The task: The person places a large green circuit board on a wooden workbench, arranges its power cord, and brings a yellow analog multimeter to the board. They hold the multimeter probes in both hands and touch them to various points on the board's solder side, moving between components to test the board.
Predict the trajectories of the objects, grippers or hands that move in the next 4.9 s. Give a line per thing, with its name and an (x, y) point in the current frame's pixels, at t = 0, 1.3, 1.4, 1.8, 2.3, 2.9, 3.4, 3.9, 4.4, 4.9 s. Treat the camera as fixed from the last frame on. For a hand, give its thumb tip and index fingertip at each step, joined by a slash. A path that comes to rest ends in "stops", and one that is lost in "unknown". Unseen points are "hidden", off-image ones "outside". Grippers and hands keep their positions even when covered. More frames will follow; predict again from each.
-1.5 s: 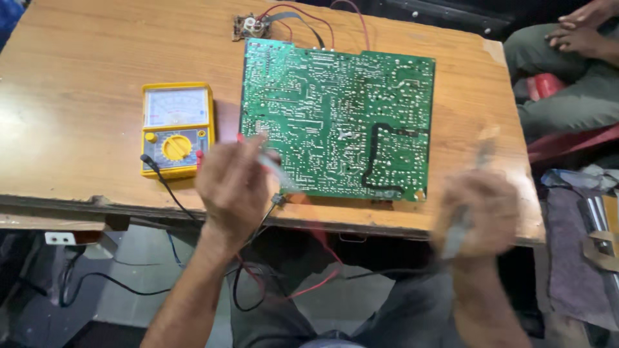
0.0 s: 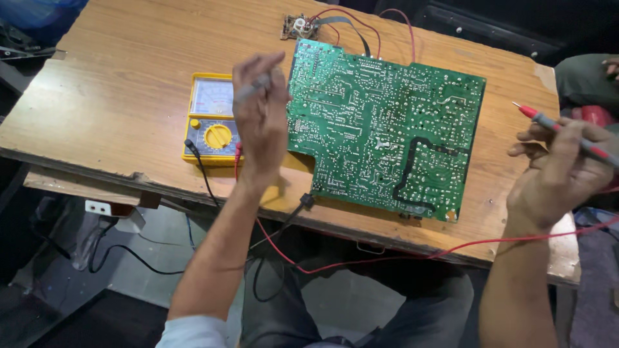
grey test probe with red tip and red lead: (568, 134) (504, 156) (484, 166) (437, 190) (416, 187) (411, 183) (415, 174) (414, 177) stops
grey test probe with black lead: (253, 90) (272, 97) (271, 96) (270, 97) (266, 97) (269, 97) (284, 93) (277, 92) (278, 90) (273, 93)
left hand: (279, 77)/(278, 56) (303, 88)/(299, 85) (302, 88)/(299, 86) (303, 90)/(300, 85) (301, 89)/(299, 88) (303, 90)/(300, 85) (311, 86)/(307, 80) (307, 84)/(305, 81) (309, 84)/(307, 80) (304, 88)/(304, 80)
right hand: (570, 130)/(564, 131) (496, 142)/(492, 141) (476, 156)/(474, 158) (422, 182)/(431, 171) (406, 187)/(411, 172) (405, 184)/(408, 168) (407, 173)/(410, 166) (406, 174)/(408, 163) (406, 173)/(408, 163) (404, 180)/(404, 165)

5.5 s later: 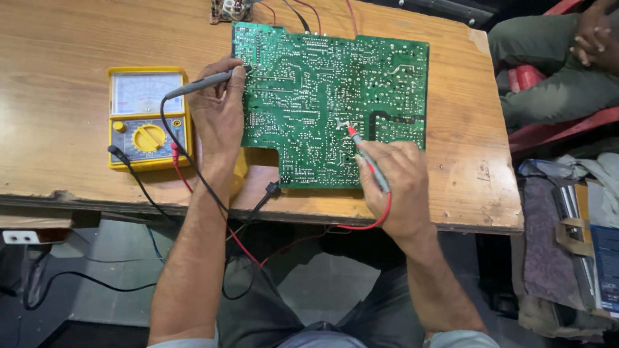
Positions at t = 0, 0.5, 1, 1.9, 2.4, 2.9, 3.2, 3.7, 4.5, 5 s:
grey test probe with red tip and red lead: (368, 159) (380, 143) (376, 143) (382, 141) (384, 140) (384, 140) (384, 138) (383, 139) (367, 159) (369, 161)
right hand: (362, 161)/(364, 142) (372, 146)/(373, 128) (369, 145)/(370, 129) (374, 143)/(375, 127) (375, 141)/(377, 125) (375, 140)/(376, 125) (376, 138)/(376, 124) (376, 141)/(377, 127) (360, 162)/(362, 145) (361, 162)/(363, 145)

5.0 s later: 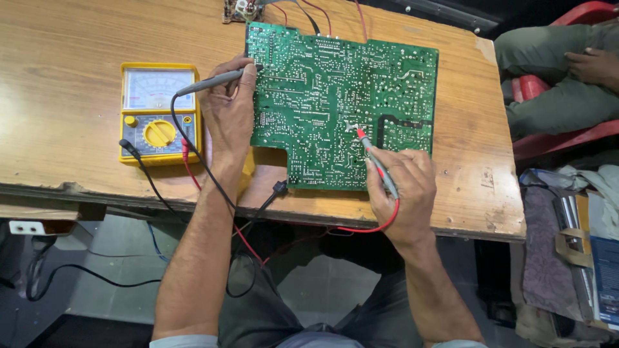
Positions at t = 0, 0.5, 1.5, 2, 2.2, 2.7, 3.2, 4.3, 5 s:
grey test probe with black lead: (212, 81) (211, 81) (224, 76) (227, 75) (223, 77) (215, 79) (213, 80) (216, 79) (219, 79)

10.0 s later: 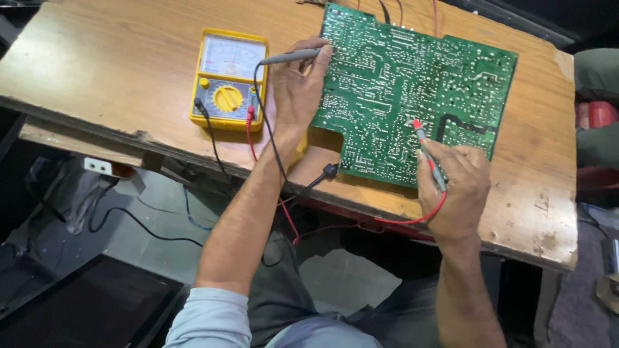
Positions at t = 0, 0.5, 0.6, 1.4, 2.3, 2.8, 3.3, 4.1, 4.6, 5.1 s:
grey test probe with red tip and red lead: (429, 156) (428, 157) (429, 157) (423, 160) (433, 157) (448, 159) (447, 159) (455, 156) stops
right hand: (420, 155)/(424, 140) (417, 161)/(424, 145) (420, 160)/(426, 144) (415, 164)/(420, 146) (422, 158)/(427, 143) (438, 160)/(445, 143) (438, 160)/(443, 144) (447, 156)/(451, 143) stops

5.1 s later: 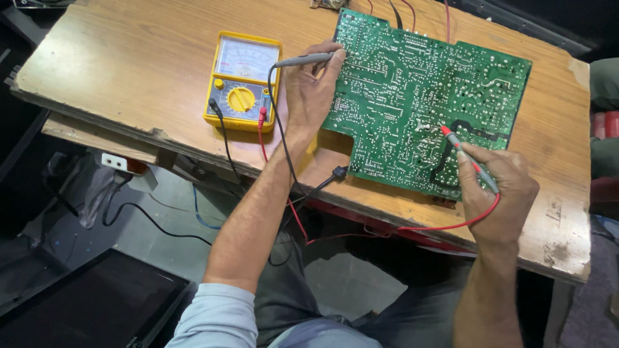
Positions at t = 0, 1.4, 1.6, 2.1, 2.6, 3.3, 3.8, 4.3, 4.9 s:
grey test probe with red tip and red lead: (470, 159) (470, 161) (471, 161) (530, 181) outside (492, 159) (478, 154) (474, 153) (475, 149)
grey test probe with black lead: (307, 59) (300, 61) (300, 61) (305, 57) (293, 55) (292, 57) (293, 58) (292, 59) (300, 57)
left hand: (342, 55)/(341, 47) (338, 57)/(338, 51) (337, 58)/(337, 52) (336, 58)/(330, 53) (330, 51)/(329, 46) (331, 52)/(329, 48) (333, 54)/(332, 49) stops
right hand: (461, 158)/(466, 145) (461, 159)/(466, 144) (462, 160)/(467, 145) (518, 178)/(528, 160) (608, 200)/outside (483, 156)/(492, 145) (466, 150)/(473, 143) stops

